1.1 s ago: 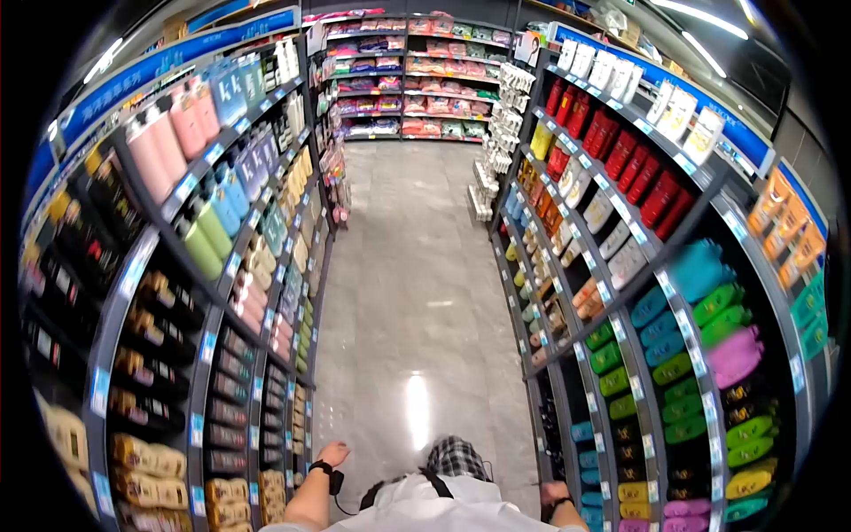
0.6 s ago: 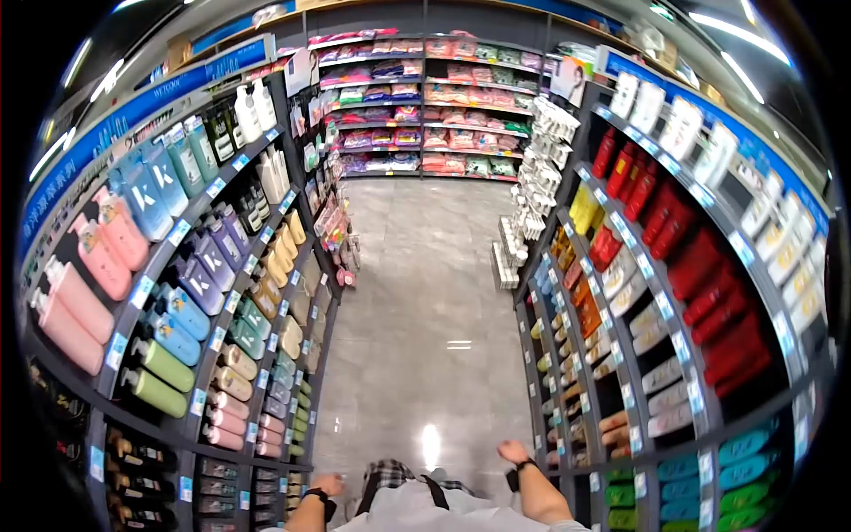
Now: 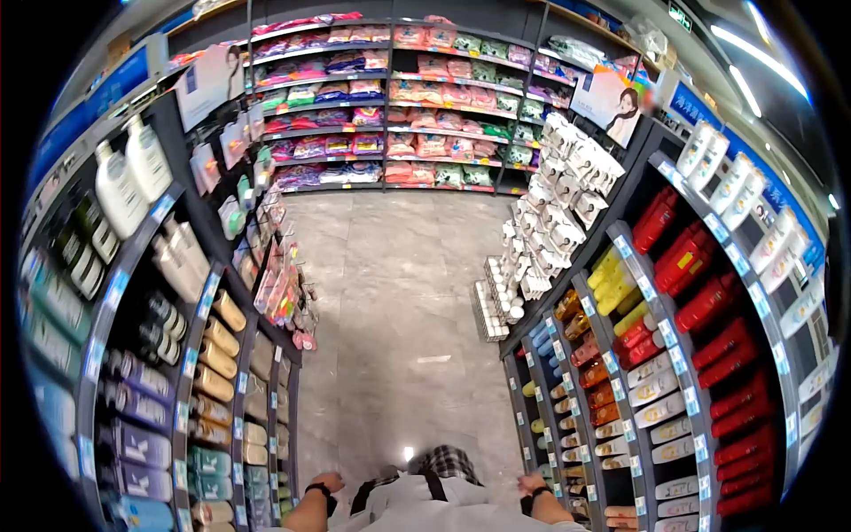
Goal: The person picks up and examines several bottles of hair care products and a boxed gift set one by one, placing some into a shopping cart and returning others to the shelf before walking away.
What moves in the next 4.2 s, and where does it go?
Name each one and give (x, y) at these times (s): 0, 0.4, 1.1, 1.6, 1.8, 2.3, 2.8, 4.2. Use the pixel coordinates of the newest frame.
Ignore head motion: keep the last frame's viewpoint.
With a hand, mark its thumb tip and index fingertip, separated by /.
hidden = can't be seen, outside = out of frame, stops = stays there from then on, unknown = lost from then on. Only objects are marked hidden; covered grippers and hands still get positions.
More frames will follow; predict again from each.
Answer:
left hand: (344, 481)/(339, 477) (355, 365)/(352, 362) (363, 271)/(359, 274) (389, 210)/(386, 212) (398, 199)/(394, 201) (443, 176)/(441, 180) (520, 164)/(520, 166) (603, 182)/(600, 184)
right hand: (517, 473)/(516, 480) (500, 393)/(503, 394) (476, 270)/(483, 275) (467, 234)/(467, 240) (470, 190)/(471, 194) (513, 214)/(511, 218) (530, 225)/(527, 226) (641, 221)/(640, 222)

